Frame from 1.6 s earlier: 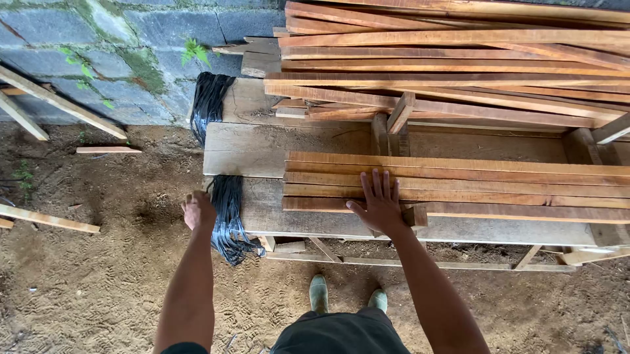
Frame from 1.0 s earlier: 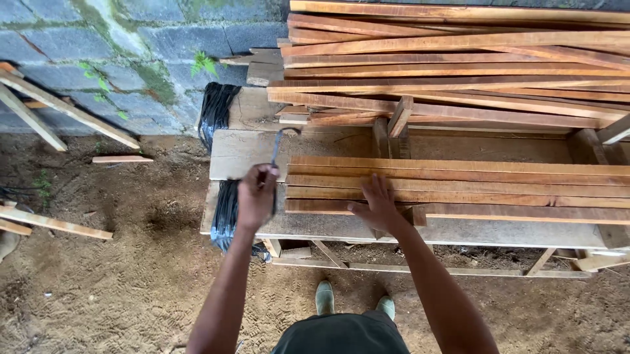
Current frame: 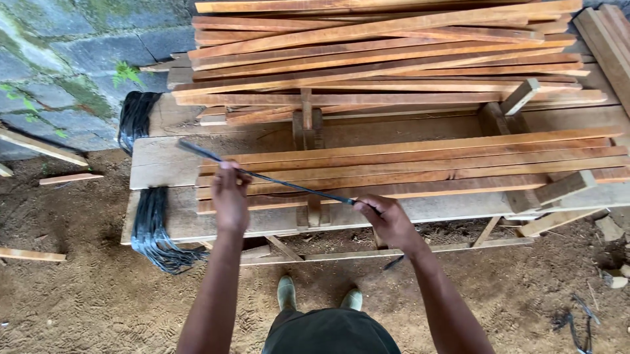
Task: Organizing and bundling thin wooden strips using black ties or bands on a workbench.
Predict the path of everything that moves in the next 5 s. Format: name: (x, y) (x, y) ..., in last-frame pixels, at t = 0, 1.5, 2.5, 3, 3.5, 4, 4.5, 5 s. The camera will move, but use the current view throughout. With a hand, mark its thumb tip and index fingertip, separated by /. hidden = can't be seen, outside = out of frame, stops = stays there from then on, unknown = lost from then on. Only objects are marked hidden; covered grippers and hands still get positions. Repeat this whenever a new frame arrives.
black plastic tie strip: (300, 188) (342, 148) (398, 150) (419, 146) (392, 148) (363, 146) (365, 135) (409, 152)
left hand: (223, 163)/(239, 166) (302, 139)/(314, 141) (363, 147)/(368, 147) (376, 167)/(366, 152) (378, 171)/(375, 159) (372, 228)/(378, 214) (374, 202)/(368, 206) (370, 194)/(367, 197)
right hand: (361, 208)/(356, 215) (451, 169)/(444, 174) (409, 151)/(407, 149) (392, 135)/(389, 134) (372, 150)/(370, 153) (368, 150)/(370, 153) (352, 147)/(362, 148) (354, 153)/(362, 158)

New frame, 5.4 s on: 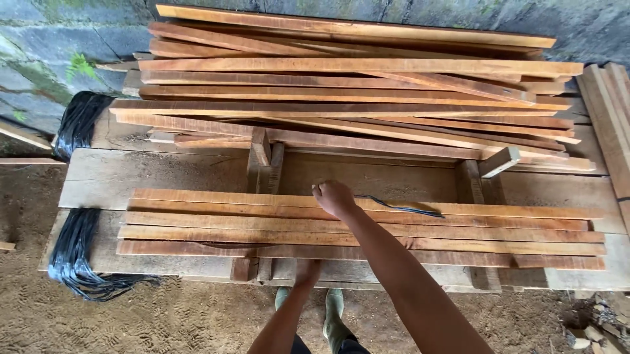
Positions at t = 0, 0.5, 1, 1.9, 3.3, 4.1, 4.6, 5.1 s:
black plastic tie strip: (379, 202) (335, 209) (335, 221) (310, 203) (303, 215) (302, 207) (305, 217) (303, 215)
left hand: (318, 257)/(319, 256) (303, 275)/(309, 270) (296, 276)/(304, 270) (306, 223)/(305, 220) (302, 196)/(306, 185) (309, 192)/(307, 188) (310, 196)/(312, 203) (303, 187)/(318, 200)
right hand: (313, 188)/(323, 199) (335, 224)/(331, 221) (331, 209)/(320, 204) (315, 163)/(309, 164) (311, 176)/(304, 174) (310, 187)/(306, 184) (323, 186)/(319, 189) (321, 195)/(313, 189)

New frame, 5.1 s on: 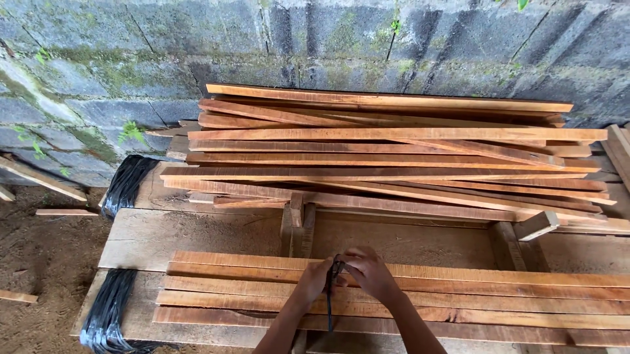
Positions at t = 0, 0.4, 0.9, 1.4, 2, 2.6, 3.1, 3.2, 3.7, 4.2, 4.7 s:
left hand: (329, 258)/(344, 272) (330, 252)/(334, 255) (340, 260)/(342, 256) (331, 255)/(334, 254) (335, 253)/(340, 256) (330, 252)/(329, 268) (325, 252)/(325, 267) (320, 255)/(322, 269) (322, 258)/(314, 269) (321, 255)/(324, 267) (318, 249)/(322, 261)
right hand: (347, 266)/(339, 260) (339, 265)/(342, 265) (337, 244)/(344, 252) (338, 260)/(334, 250) (337, 248)/(345, 253) (332, 255)/(333, 254) (329, 246)/(333, 252) (330, 242)/(335, 250) (332, 234)/(338, 239) (332, 231)/(333, 242) (333, 235)/(327, 242)

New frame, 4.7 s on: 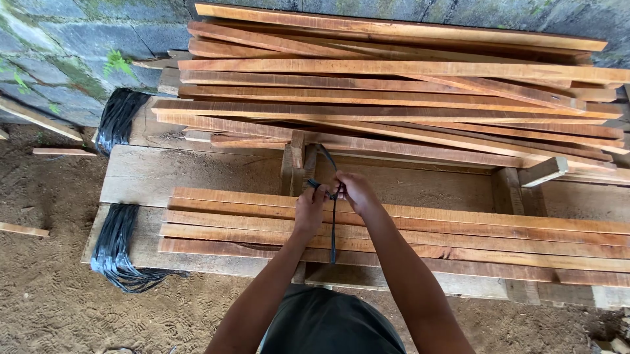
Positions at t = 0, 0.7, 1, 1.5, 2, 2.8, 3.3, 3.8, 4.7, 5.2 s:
black plastic tie strip: (334, 214) (335, 212) (333, 212) (334, 218) (332, 216) (327, 223) (332, 217) (330, 221) (329, 216) (329, 226)
left hand: (323, 184)/(327, 197) (324, 191)/(326, 203) (325, 195)/(327, 209) (325, 186)/(333, 202) (326, 208)/(330, 218) (314, 195)/(318, 208) (323, 198)/(331, 211) (325, 198)/(327, 213) (321, 201)/(330, 216) (320, 200)/(318, 215)
right hand: (339, 172)/(332, 178) (341, 165)/(351, 170) (344, 162)/(355, 169) (334, 167)/(336, 175) (330, 169)/(330, 178) (324, 176)/(327, 187) (328, 172)/(326, 181) (326, 172)/(325, 183) (323, 176)/(324, 189) (329, 172)/(327, 183)

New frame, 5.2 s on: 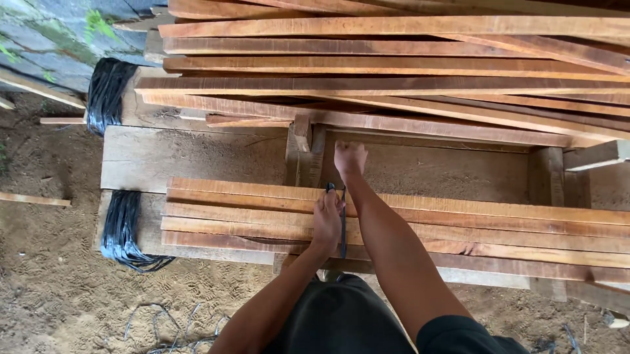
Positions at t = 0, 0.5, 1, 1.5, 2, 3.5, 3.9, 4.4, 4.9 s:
left hand: (333, 189)/(332, 206) (334, 185)/(333, 201) (332, 187)/(331, 204) (331, 178)/(332, 191) (337, 177)/(335, 194) (339, 182)/(338, 197) (345, 179)/(343, 187) (353, 178)/(351, 190) (354, 189)/(351, 172)
right hand: (343, 147)/(340, 160) (333, 147)/(334, 163) (338, 145)/(337, 158) (336, 145)/(338, 159) (351, 151)/(350, 160) (347, 210)/(343, 195) (346, 212)/(344, 194) (364, 213)/(355, 199) (373, 184)/(370, 160)

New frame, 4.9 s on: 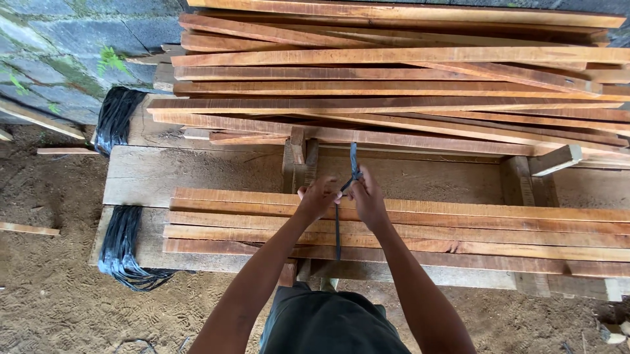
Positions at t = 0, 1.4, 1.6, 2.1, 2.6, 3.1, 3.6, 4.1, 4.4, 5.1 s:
left hand: (340, 195)/(337, 181) (334, 192)/(332, 195) (334, 192)/(333, 195) (331, 193)/(327, 191) (331, 199)/(323, 190) (332, 196)/(328, 182) (333, 197)/(324, 182) (329, 198)/(322, 185) (329, 195)/(324, 185) (328, 195)/(331, 192)
right hand: (354, 184)/(351, 164) (333, 199)/(332, 191) (337, 198)/(333, 191) (335, 194)/(333, 191) (336, 203)/(336, 199) (342, 199)/(336, 196) (335, 196)/(335, 197) (334, 198)/(338, 197) (333, 197)/(333, 198) (334, 194)/(331, 194)

